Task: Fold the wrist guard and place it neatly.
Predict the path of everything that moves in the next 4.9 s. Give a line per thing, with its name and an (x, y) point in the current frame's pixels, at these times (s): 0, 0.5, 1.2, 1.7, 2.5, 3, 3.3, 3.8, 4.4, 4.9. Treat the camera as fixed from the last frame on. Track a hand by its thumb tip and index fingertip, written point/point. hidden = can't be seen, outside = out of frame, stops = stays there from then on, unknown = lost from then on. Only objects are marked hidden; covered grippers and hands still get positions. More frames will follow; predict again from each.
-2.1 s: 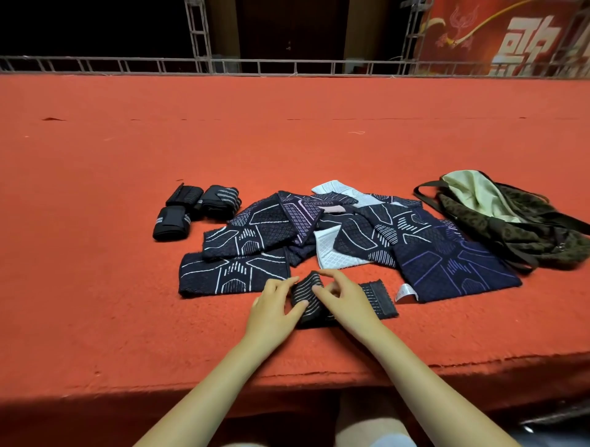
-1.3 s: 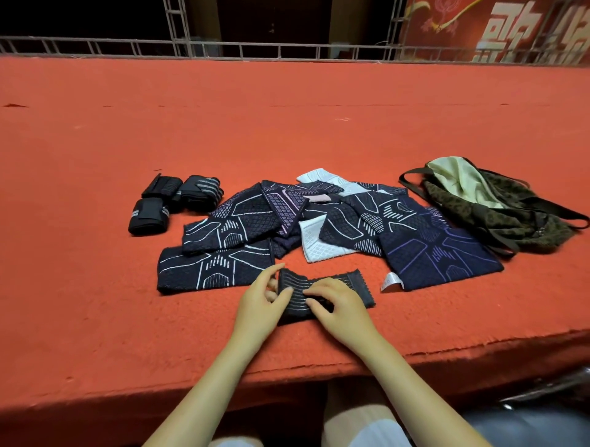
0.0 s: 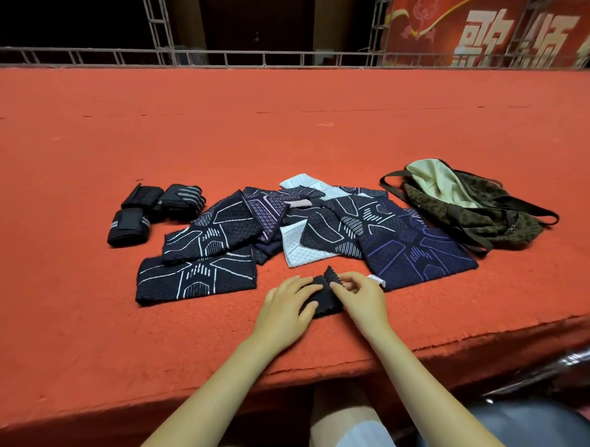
black striped wrist guard: (324, 294) (315, 296) (216, 247) (130, 217) (142, 212) (130, 219) stops
black knee pad with white lines: (212, 231) (212, 231) (212, 231) (212, 231) (222, 237) (308, 280) (300, 282) (282, 284) (302, 283) (307, 284)
left hand: (315, 299)/(320, 280) (304, 295)/(304, 278) (197, 257)/(181, 231) (108, 215)/(98, 197) (156, 216)/(153, 202) (270, 274)/(263, 248) (264, 274)/(261, 252) (262, 272)/(260, 252) (296, 279)/(293, 268) (302, 291)/(300, 272)
right hand: (332, 284)/(332, 282) (321, 294)/(321, 273) (228, 253)/(230, 242) (240, 217)/(253, 199) (252, 205)/(250, 196) (351, 264)/(354, 257) (333, 257)/(333, 247) (304, 283)/(292, 270) (311, 270)/(303, 258) (312, 272)/(314, 254)

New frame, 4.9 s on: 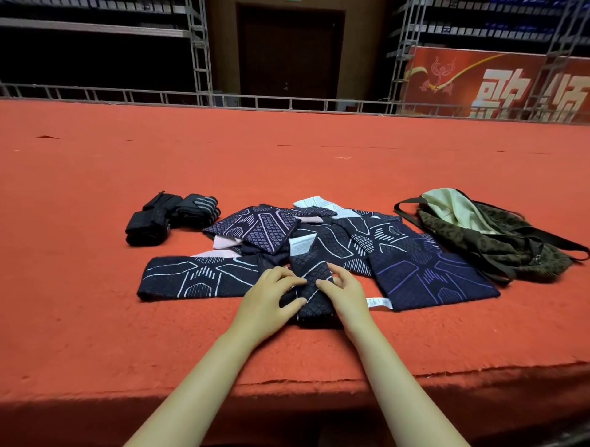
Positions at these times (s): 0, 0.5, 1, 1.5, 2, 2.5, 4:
black knee pad with white lines: (312, 293) (283, 290) (274, 291) (274, 302) (194, 264) (116, 261) (110, 262)
black knee pad with white lines: (202, 277) (202, 277) (202, 277) (202, 277) (202, 277) (211, 276) (297, 289)
left hand: (305, 299)/(305, 281) (276, 267)/(278, 252) (264, 288)/(264, 260) (268, 273)/(269, 261) (174, 260)/(168, 235) (87, 261)/(87, 245) (291, 290)/(286, 277)
right hand: (317, 283)/(321, 266) (290, 296)/(283, 272) (278, 294)/(286, 275) (288, 303)/(279, 272) (217, 269)/(230, 246) (161, 269)/(172, 257) (337, 280)/(346, 259)

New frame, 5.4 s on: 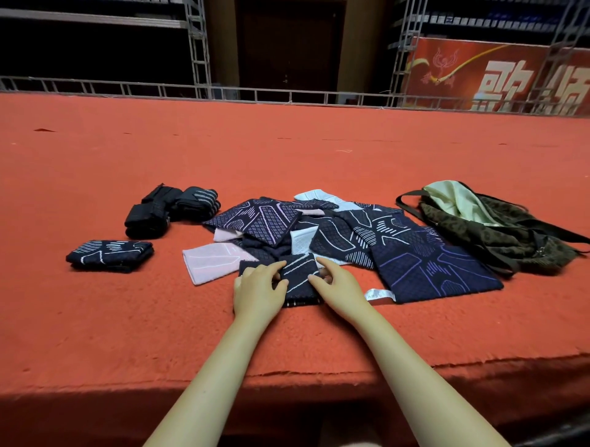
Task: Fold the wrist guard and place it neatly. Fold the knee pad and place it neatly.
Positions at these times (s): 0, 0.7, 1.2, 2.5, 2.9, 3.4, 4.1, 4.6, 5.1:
black knee pad with white lines: (295, 280) (310, 274) (294, 276) (280, 278) (254, 287) (124, 220) (112, 245) stops
pink knee pad: (217, 261) (217, 261) (217, 261) (217, 261) (217, 261) (217, 261) (217, 261) (222, 259) (230, 214)
left hand: (284, 275)/(283, 255) (305, 286)/(304, 261) (274, 259)/(276, 244) (265, 272)/(252, 241) (234, 281)/(234, 259) (95, 219)/(73, 186) (149, 242)/(151, 228) (202, 256)/(196, 236) (219, 156)/(243, 131)
right hand: (309, 276)/(313, 257) (323, 263)/(323, 244) (309, 269)/(290, 260) (285, 287)/(282, 267) (276, 278)/(279, 260) (135, 227)/(150, 208) (208, 247)/(202, 239) (245, 265)/(243, 258) (267, 218)/(262, 211)

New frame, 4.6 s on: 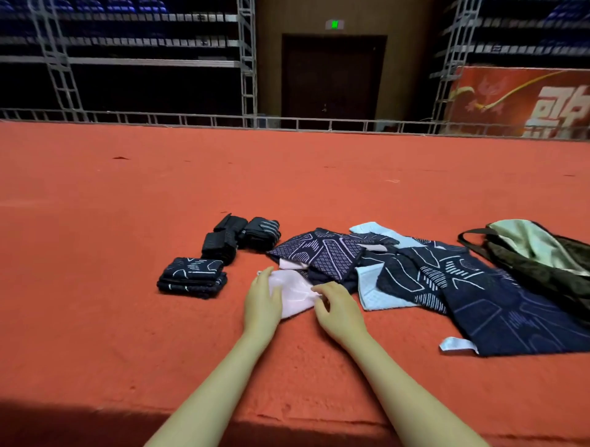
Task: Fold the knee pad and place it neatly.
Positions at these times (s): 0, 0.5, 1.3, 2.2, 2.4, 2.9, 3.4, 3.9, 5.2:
pink knee pad: (293, 292) (330, 259) (369, 325) (365, 328) (354, 327) (359, 324) (358, 326) (361, 325) (376, 323)
left hand: (275, 288)/(269, 267) (321, 204)/(345, 183) (319, 319)/(316, 292) (340, 315)/(347, 306) (329, 312)/(334, 300) (388, 335)/(389, 316) (337, 310)/(340, 298) (334, 313)/(339, 304) (366, 327)/(371, 306)
right hand: (315, 299)/(312, 292) (345, 257)/(339, 249) (416, 318)/(415, 301) (388, 322)/(381, 299) (376, 329)/(361, 306) (408, 319)/(403, 309) (368, 316)/(362, 310) (378, 316)/(380, 296) (380, 308)/(381, 299)

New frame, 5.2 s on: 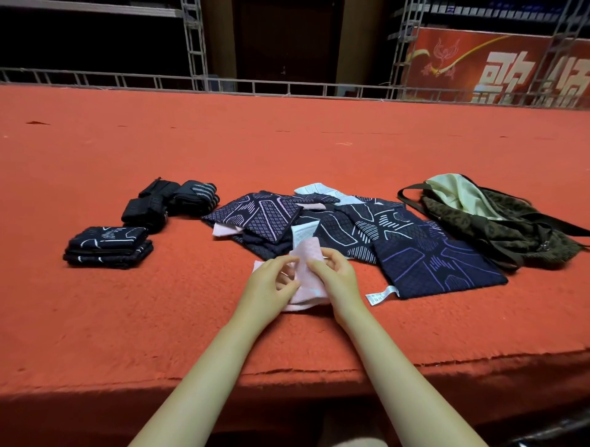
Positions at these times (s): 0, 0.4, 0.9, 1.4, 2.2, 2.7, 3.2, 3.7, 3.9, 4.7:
pink knee pad: (304, 278) (287, 279) (291, 275) (286, 276) (143, 215) (119, 232) (110, 230) stops
dark knee pad with purple lattice pattern: (254, 213) (254, 213) (254, 213) (254, 213) (254, 213) (254, 213) (241, 210) (312, 280) (312, 282) (292, 286)
left hand: (295, 283)/(300, 261) (280, 251)/(280, 241) (277, 275)/(274, 243) (271, 263)/(272, 244) (113, 211)/(110, 185) (96, 228)/(107, 231) (200, 232)/(208, 220) (269, 263)/(258, 241) (262, 259)/(261, 237) (244, 282)/(241, 264)
right hand: (307, 262)/(309, 254) (289, 272)/(287, 255) (295, 275)/(296, 249) (293, 272)/(299, 248) (160, 218)/(169, 205) (206, 218)/(207, 212) (266, 197)/(269, 192) (360, 271)/(365, 259) (357, 283)/(371, 253) (340, 265)/(346, 251)

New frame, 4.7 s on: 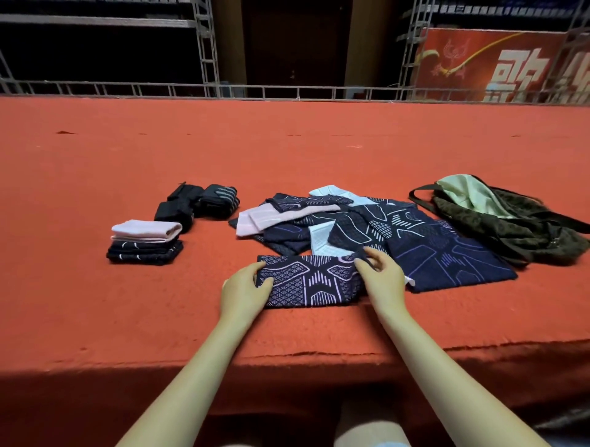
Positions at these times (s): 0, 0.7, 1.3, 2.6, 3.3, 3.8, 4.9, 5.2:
dark knee pad with purple lattice pattern: (312, 280) (295, 281) (307, 281) (301, 277) (297, 277) (306, 283) (193, 221) (156, 222)
left hand: (268, 277)/(264, 261) (266, 278)/(264, 263) (299, 268)/(303, 255) (283, 257)/(293, 252) (280, 273)/(275, 255) (299, 268)/(290, 249) (167, 221)/(163, 191) (139, 218)/(148, 214)
right hand: (356, 261)/(361, 248) (313, 275)/(307, 270) (313, 287)/(312, 266) (306, 284)/(306, 262) (303, 283)/(308, 258) (315, 280)/(310, 263) (220, 233)/(231, 205) (176, 226)/(177, 209)

